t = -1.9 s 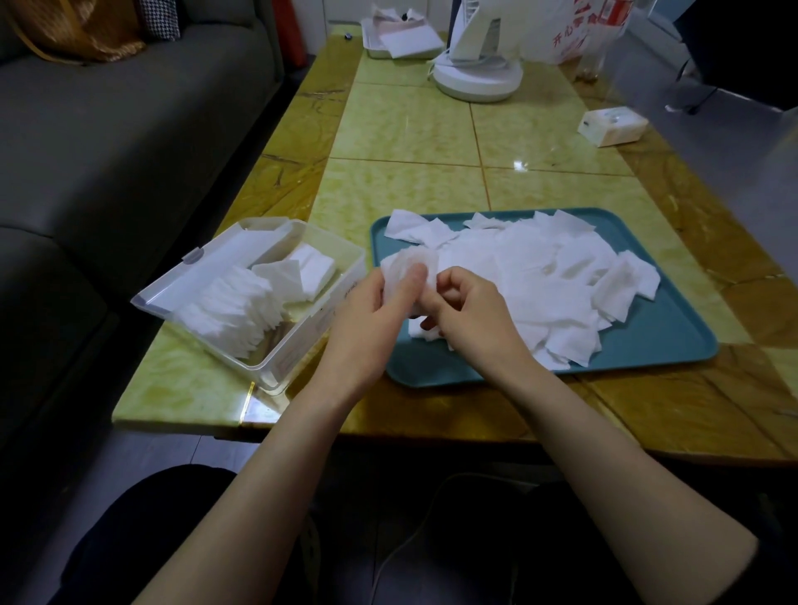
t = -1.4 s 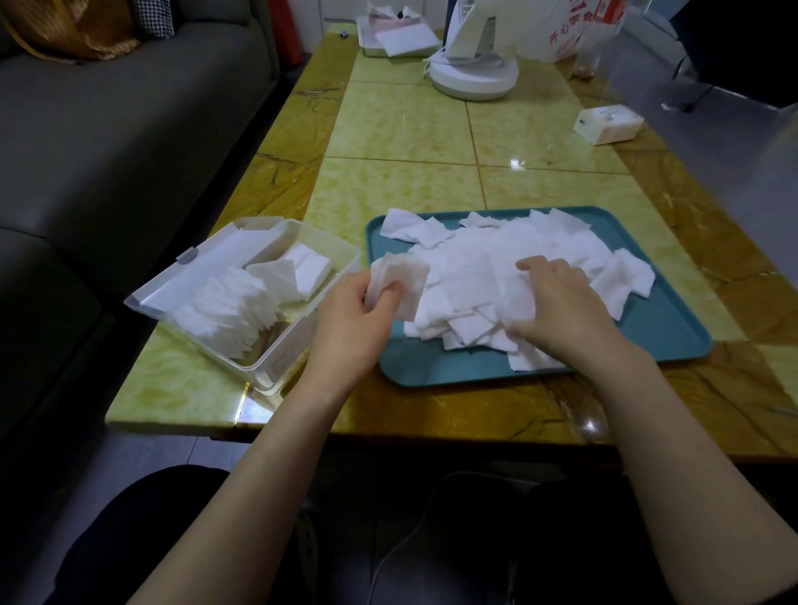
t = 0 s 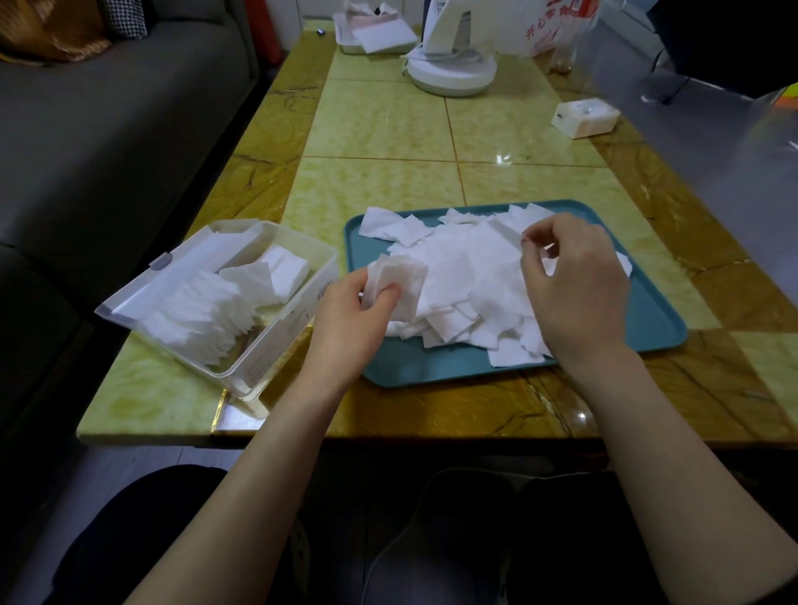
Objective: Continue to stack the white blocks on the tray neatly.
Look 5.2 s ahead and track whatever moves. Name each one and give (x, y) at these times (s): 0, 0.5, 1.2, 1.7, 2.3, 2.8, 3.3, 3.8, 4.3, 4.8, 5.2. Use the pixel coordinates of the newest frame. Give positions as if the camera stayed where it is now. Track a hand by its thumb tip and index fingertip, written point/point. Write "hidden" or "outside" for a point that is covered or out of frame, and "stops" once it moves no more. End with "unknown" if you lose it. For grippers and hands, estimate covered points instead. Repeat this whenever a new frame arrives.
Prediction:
stack of white cotton pads: (395, 286) (401, 285) (398, 286) (411, 295) (421, 287) (415, 283) (417, 287) (424, 289) (421, 286) (409, 280) (404, 281)
left hand: (394, 280)/(406, 286) (398, 279)/(405, 283) (393, 280)/(399, 289) (417, 293)/(412, 321) (416, 282)/(429, 296) (410, 277)/(413, 297) (412, 277)/(416, 298) (416, 268)/(437, 289) (420, 278)/(428, 286) (399, 268)/(414, 268) (394, 272)/(409, 280)
right hand: (534, 237)/(533, 236) (471, 307)/(497, 300) (485, 286)/(490, 289) (427, 285)/(424, 294) (439, 270)/(446, 265) (452, 256)/(448, 250) (446, 266)/(445, 255) (444, 273)/(455, 253) (463, 257)/(462, 243) (444, 278)/(445, 283) (492, 249)/(492, 261)

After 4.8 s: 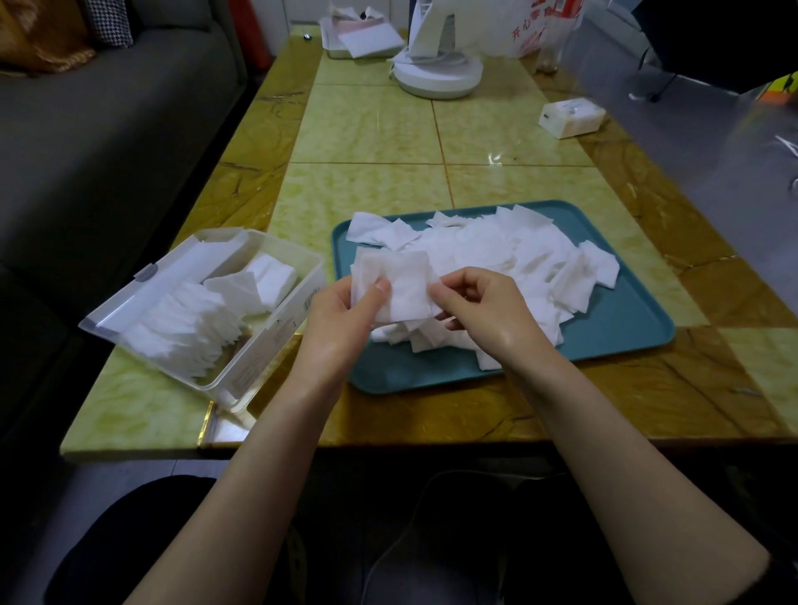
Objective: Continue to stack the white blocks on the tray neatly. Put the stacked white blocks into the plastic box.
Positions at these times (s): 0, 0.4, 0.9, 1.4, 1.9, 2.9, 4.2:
stack of white cotton pads: (394, 286) (389, 287) (395, 285) (399, 290) (404, 283) (348, 308) (238, 266)
left hand: (384, 274)/(399, 274) (380, 278)/(395, 286) (383, 278)/(406, 279) (399, 272)/(407, 284) (374, 269)/(405, 274) (341, 306)/(343, 313) (211, 261)/(235, 267)
right hand: (429, 283)/(431, 288) (477, 253)/(477, 265) (425, 274)/(424, 281) (417, 292)/(433, 265) (431, 267)/(419, 265) (344, 309)/(339, 276) (237, 266)/(254, 269)

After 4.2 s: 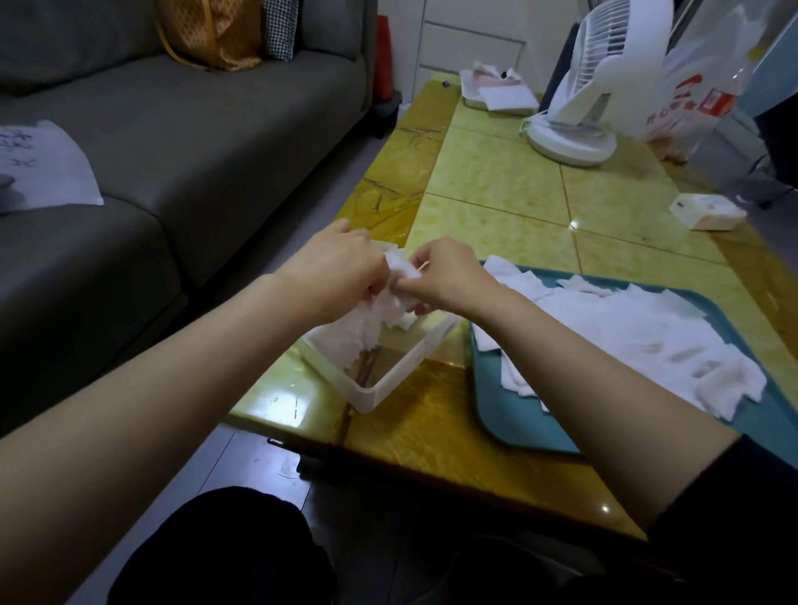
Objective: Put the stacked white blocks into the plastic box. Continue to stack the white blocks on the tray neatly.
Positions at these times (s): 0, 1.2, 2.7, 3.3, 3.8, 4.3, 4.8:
stack of white cotton pads: (394, 281) (387, 292) hidden (364, 296) stops
stack of white cotton pads: hidden hidden hidden hidden hidden (551, 316) (566, 302)
left hand: (381, 271)/(394, 281) (384, 278)/(377, 286) (384, 282)/(378, 272) (481, 293)/(483, 270) (502, 349)/(509, 334) (501, 342)/(504, 324) (510, 310)/(510, 317)
right hand: (399, 282)/(409, 287) (407, 289)/(407, 290) (392, 300)/(377, 303) (537, 303)/(530, 284) (551, 338)/(556, 310) (537, 321)/(543, 311) (583, 299)/(575, 310)

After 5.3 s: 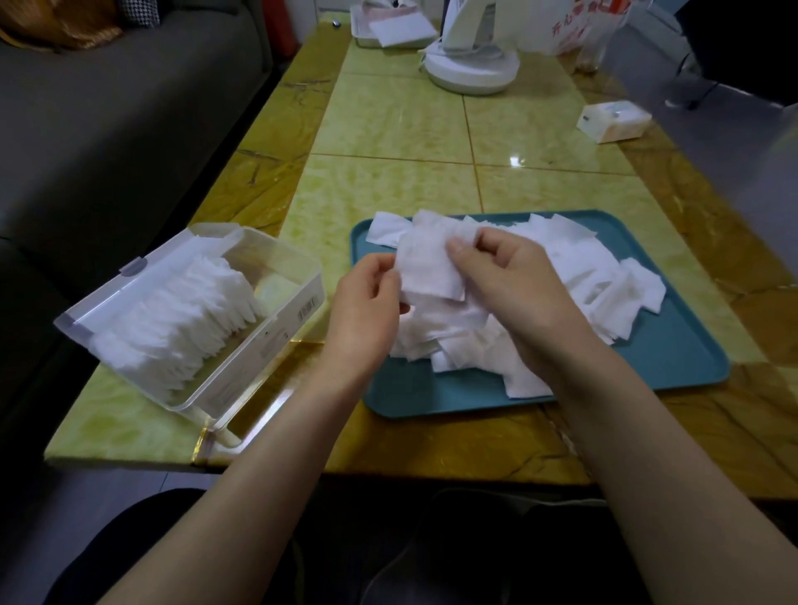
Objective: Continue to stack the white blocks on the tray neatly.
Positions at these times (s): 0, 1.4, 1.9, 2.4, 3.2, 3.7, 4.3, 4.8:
stack of white cotton pads: (431, 261) (392, 265) (441, 294) (409, 269) (397, 267) (394, 269) (405, 274) (400, 271)
left hand: (390, 268)/(415, 263) (385, 261)/(397, 265) (422, 293)/(448, 294) (404, 265)/(414, 266) (390, 259)/(397, 261) (383, 261)/(394, 264) (394, 269)/(410, 268) (384, 265)/(400, 262)
right hand: (450, 237)/(437, 257) (468, 259)/(469, 251) (444, 283)/(453, 264) (450, 267)/(462, 248) (471, 291)/(471, 298) (464, 289)/(466, 313) (452, 297)/(464, 288) (444, 327)/(429, 279)

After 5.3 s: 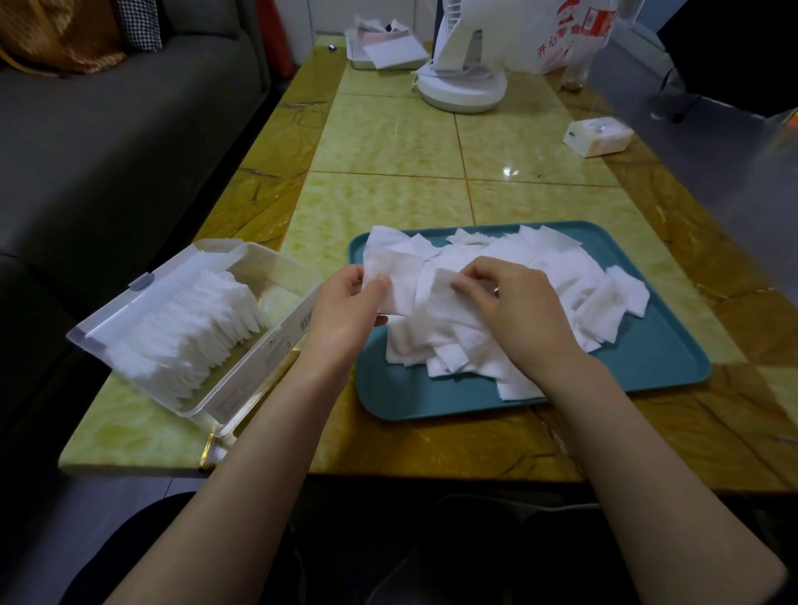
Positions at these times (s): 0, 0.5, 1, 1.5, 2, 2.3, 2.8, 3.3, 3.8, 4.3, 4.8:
stack of white cotton pads: (391, 279) (425, 287) (420, 295) (381, 262) (421, 287) (424, 290) (387, 272) (384, 275) (403, 276) (393, 274) (415, 290)
left hand: (380, 276)/(396, 274) (428, 288)/(438, 280) (408, 268)/(432, 288) (356, 254)/(383, 269) (397, 267)/(411, 299) (425, 259)/(418, 312) (387, 264)/(376, 280) (384, 269)/(378, 282) (423, 262)/(418, 292) (390, 267)/(399, 272) (421, 280)/(432, 293)
right hand: (451, 272)/(454, 286) (446, 258)/(444, 269) (415, 282)/(434, 273) (411, 307)/(423, 281) (430, 280)/(438, 289) (432, 278)/(451, 284) (422, 332)/(439, 289) (463, 259)/(464, 259) (428, 286)/(424, 266) (435, 290)/(441, 284) (450, 258)/(449, 265)

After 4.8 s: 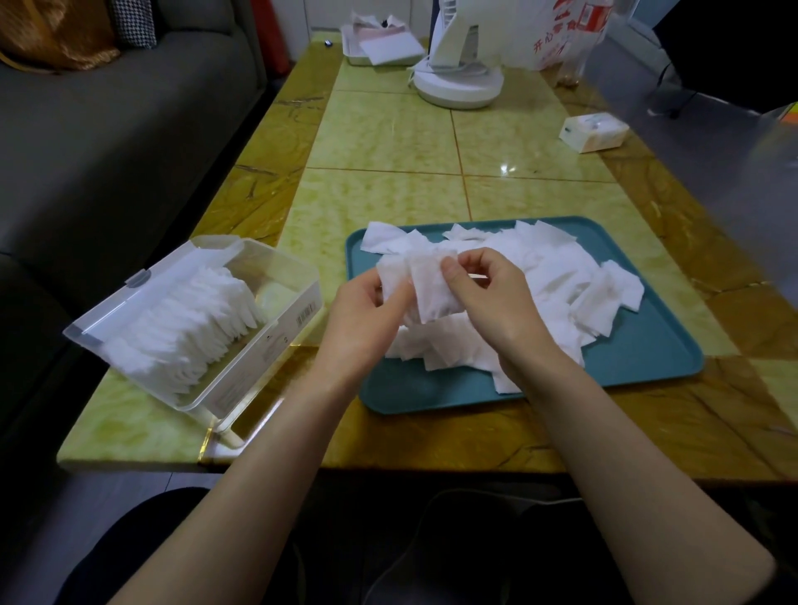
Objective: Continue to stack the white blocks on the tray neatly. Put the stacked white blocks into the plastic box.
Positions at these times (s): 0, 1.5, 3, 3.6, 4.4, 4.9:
stack of white cotton pads: (411, 284) (411, 281) (241, 284) stops
left hand: (417, 274)/(429, 287) (399, 287)/(408, 268) (209, 277)/(226, 263) (245, 269)/(258, 240) (407, 320)/(384, 297) (433, 314)/(416, 315)
right hand: (446, 252)/(445, 259) (409, 297)/(404, 252) (251, 292)/(250, 295) (284, 257)/(253, 227) (439, 296)/(454, 268) (444, 288)/(447, 288)

